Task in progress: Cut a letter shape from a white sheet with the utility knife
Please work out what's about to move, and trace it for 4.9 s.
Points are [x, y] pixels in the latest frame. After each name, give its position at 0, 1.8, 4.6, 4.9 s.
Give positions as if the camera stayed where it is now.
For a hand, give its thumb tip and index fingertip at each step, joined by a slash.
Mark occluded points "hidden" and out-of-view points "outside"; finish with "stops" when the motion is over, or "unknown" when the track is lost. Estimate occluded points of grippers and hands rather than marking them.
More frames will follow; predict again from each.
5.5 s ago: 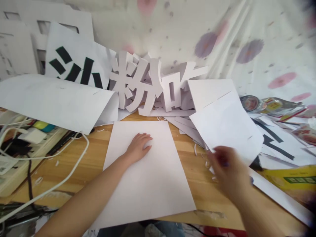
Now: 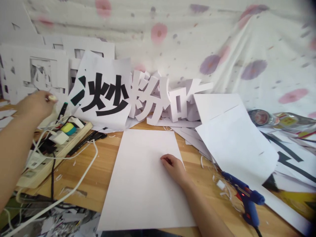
right hand: [163, 160]/[161, 160] [186, 149]/[183, 151] [182, 152]/[182, 153] [182, 152]/[182, 153]

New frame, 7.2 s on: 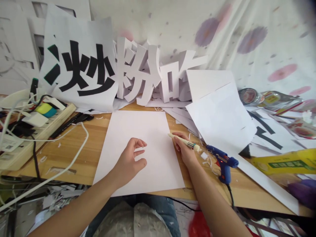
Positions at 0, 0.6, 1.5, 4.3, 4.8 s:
cream multicolor pen: [185, 142] [178, 148] [166, 158] [171, 153] [171, 153]
left hand: [142, 159]/[142, 149] [142, 160]/[146, 147] [141, 153]/[152, 152] unknown

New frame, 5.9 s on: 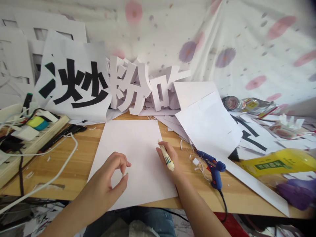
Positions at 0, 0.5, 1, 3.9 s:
cream multicolor pen: [166, 157] [175, 146] hidden [178, 146]
left hand: [124, 173]/[122, 175] [129, 170]/[132, 161] [132, 177]/[131, 158] [95, 124]/[84, 116]
right hand: [158, 149]/[159, 145] [164, 144]/[161, 146] unknown

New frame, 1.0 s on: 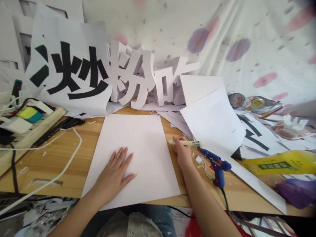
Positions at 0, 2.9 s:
left hand: [134, 174]/[133, 154] [94, 118]/[81, 109]

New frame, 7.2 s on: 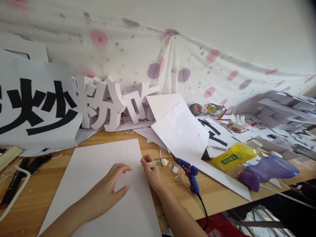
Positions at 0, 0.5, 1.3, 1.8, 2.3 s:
cream multicolor pen: [156, 163] [156, 164] [150, 162] [147, 165] [151, 162]
left hand: [127, 182]/[132, 167] [129, 181]/[125, 163] unknown
right hand: [142, 159]/[143, 163] [141, 160]/[147, 161] [138, 161]/[142, 165] [136, 163]/[141, 166] [140, 161]/[144, 164]

